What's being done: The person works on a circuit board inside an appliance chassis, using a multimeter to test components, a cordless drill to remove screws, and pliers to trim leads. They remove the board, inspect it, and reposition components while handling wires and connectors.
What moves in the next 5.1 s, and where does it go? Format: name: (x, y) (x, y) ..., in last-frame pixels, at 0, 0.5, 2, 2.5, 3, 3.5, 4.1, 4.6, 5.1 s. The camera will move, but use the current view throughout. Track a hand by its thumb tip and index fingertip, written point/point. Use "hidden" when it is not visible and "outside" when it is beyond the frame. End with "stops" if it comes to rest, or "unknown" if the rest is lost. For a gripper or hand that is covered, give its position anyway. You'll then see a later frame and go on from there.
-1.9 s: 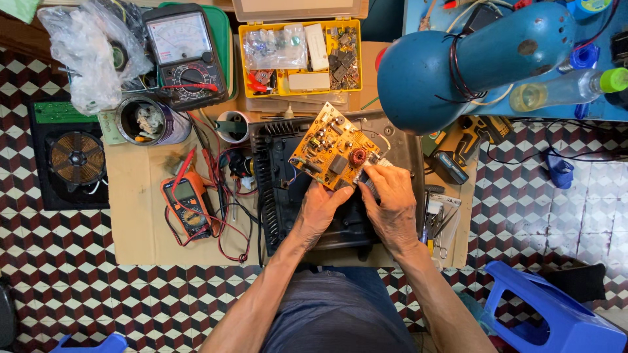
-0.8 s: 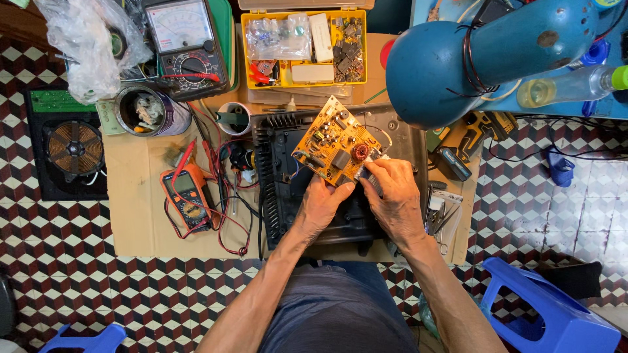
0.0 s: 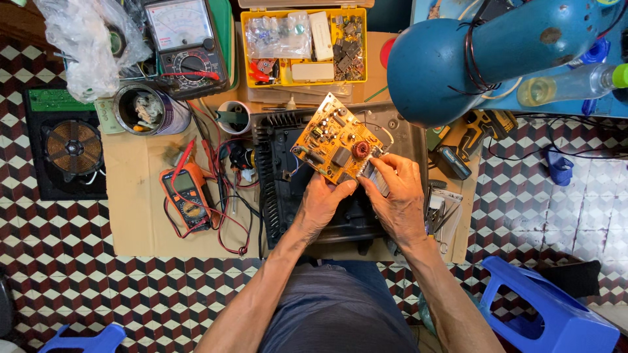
orange circuit board with heatsink: (341, 141) (343, 148) (342, 150) (342, 150) (341, 151) (340, 151) (338, 150) (332, 145) (330, 149)
small black electronic component: (368, 171) (368, 174) (369, 177) (368, 177) (366, 179) (366, 179) (363, 180) (366, 174) (384, 172)
left hand: (351, 183)/(346, 164) (349, 183)/(350, 167) (350, 188)/(352, 171) (350, 189)/(352, 172) (349, 190)/(349, 176) (347, 189)/(347, 176) (347, 190)/(346, 178) (342, 180)/(344, 168) (333, 178)/(330, 184)
right hand: (362, 182)/(373, 159) (363, 183)/(371, 164) (364, 184)/(371, 165) (361, 185)/(368, 166) (361, 187)/(367, 167) (361, 188)/(365, 168) (358, 189)/(360, 173) (360, 184)/(372, 160) (377, 179)/(394, 161)

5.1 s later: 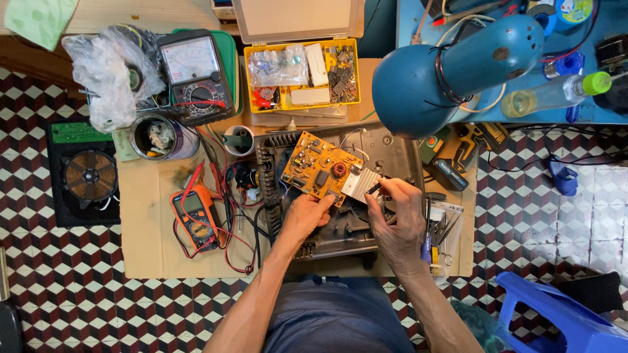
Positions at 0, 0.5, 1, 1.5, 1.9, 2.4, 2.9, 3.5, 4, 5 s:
small black electronic component: (374, 189) (381, 180) (384, 174) (384, 172) (384, 175) (373, 183) (374, 189) (374, 192) (375, 186) (371, 191)
left hand: (331, 197)/(329, 203) (370, 190)/(374, 175) (379, 185)/(380, 165) (378, 185)/(380, 166) (373, 179)/(379, 166) (362, 178)/(369, 169) (363, 186)/(370, 174) (359, 189)/(368, 178) (358, 188)/(359, 177) (361, 199)/(366, 186)
right hand: (368, 196)/(383, 179) (372, 192)/(391, 173) (381, 187)/(397, 170) (377, 187)/(394, 166) (378, 187)/(394, 165) (369, 197)/(378, 172) (371, 203)/(377, 184) (371, 206)/(375, 188) (370, 202)/(381, 172) (368, 202)/(376, 179)

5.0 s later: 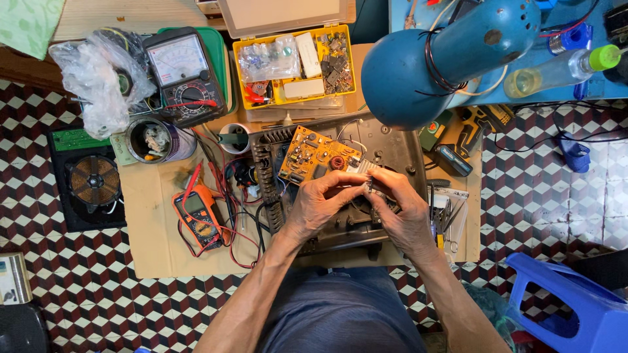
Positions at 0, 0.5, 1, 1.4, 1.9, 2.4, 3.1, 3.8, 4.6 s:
small black electronic component: (369, 184) (370, 184) (368, 184) (366, 186) (369, 189) (309, 178) (319, 217) (352, 226) (396, 178)
orange-handled needle-nose pliers: hidden hidden hidden hidden hidden hidden (424, 218) (416, 212) (501, 281)
left hand: (358, 193)/(363, 180) (359, 191)/(363, 180) (358, 198)/(358, 183) (356, 199)/(357, 187) (356, 198)/(360, 190) (299, 175)/(304, 170) (316, 218)/(312, 203) (348, 226)/(345, 205) (382, 180)/(395, 164)
right hand: (367, 196)/(373, 172) (367, 197)/(373, 174) (365, 195)/(372, 170) (363, 198)/(370, 176) (364, 198)/(377, 183) (361, 256)/(365, 241) (406, 220)/(409, 210) (400, 225)/(402, 221) (481, 282)/(468, 272)

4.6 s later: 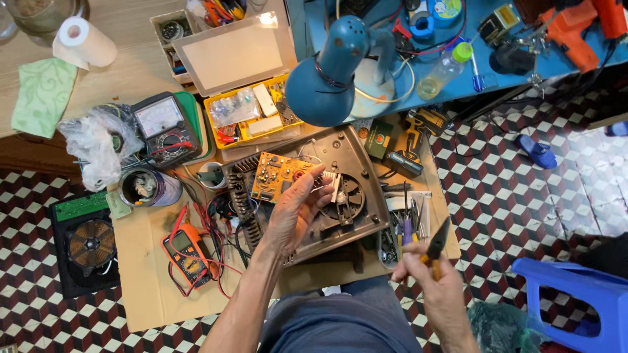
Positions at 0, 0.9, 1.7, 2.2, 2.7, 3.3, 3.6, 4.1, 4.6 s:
small black electronic component: (319, 179) (303, 149) stops
orange-handled needle-nose pliers: (432, 256) (324, 176) (326, 177) (325, 177) (325, 177) (325, 175) (324, 174) (328, 182) (328, 178)
left hand: (304, 180)/(319, 170) (291, 151)/(304, 147) (290, 153)/(308, 152) (293, 156)/(309, 153) (293, 155)/(309, 151) (295, 155)/(310, 152) (295, 154)/(311, 152) (292, 152)/(308, 148) (293, 151)/(305, 149)
right hand: (411, 258)/(404, 254) (319, 180)/(314, 195) (324, 182)/(318, 198) (321, 181)/(322, 199) (323, 181)/(319, 199) (322, 177)/(323, 196) (320, 177)/(322, 198) (323, 186)/(316, 199) (321, 184)/(328, 201)

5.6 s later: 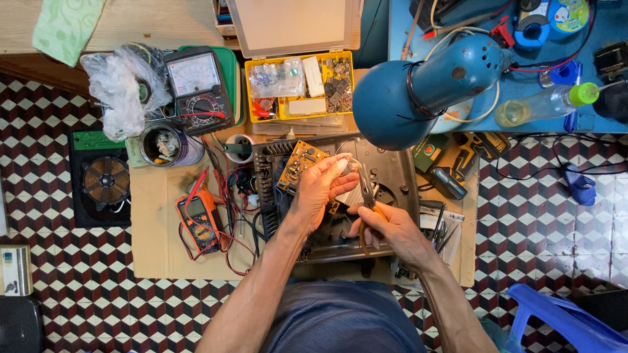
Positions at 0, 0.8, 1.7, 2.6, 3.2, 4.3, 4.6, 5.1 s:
small black electronic component: (348, 165) (352, 166) (355, 166) (358, 163) (358, 164) (362, 170) (363, 171) (368, 170)
left hand: (339, 162)/(349, 157) (346, 165)/(356, 163) (350, 167)/(361, 166) (348, 165)/(358, 159) (350, 165)/(360, 161) (355, 171)/(366, 169) (355, 172)/(366, 168) (359, 172)/(371, 168)
right hand: (365, 209)/(350, 215) (362, 204)/(350, 215) (366, 203)/(355, 217) (369, 211)/(352, 220) (371, 210)/(362, 227) (371, 204)/(355, 215) (371, 204)/(363, 220) (374, 205)/(365, 223)

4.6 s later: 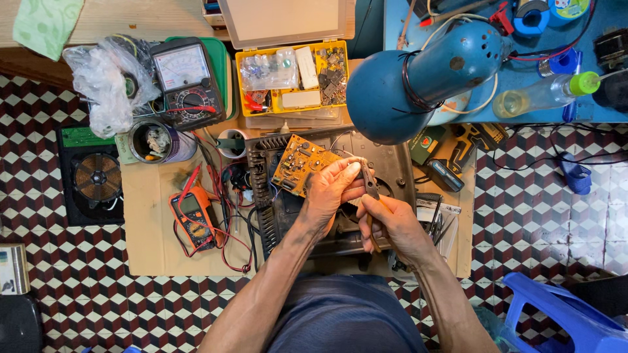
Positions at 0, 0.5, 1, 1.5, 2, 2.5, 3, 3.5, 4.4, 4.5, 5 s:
orange-handled needle-nose pliers: (373, 192) (376, 192) (374, 197) (369, 197) (374, 190) (373, 191) (373, 194) (372, 197) (372, 202) (379, 208) (393, 203)
left hand: (353, 166)/(364, 162) (356, 166)/(369, 162) (348, 162)/(359, 152) (344, 166)/(347, 146) (347, 168)/(354, 152) (350, 164)/(362, 164) (352, 167)/(362, 171) (351, 170)/(359, 174) (352, 172)/(359, 175) (350, 169)/(356, 167) (349, 160)/(353, 151)
right hand: (369, 198)/(361, 215) (372, 199)/(363, 217) (370, 203)/(354, 211) (363, 202)/(351, 213) (368, 196)/(360, 213) (364, 193)/(362, 214) (365, 200)/(354, 215) (367, 202)/(353, 216) (367, 212)/(351, 216) (371, 213)/(358, 219) (385, 205)/(371, 217)

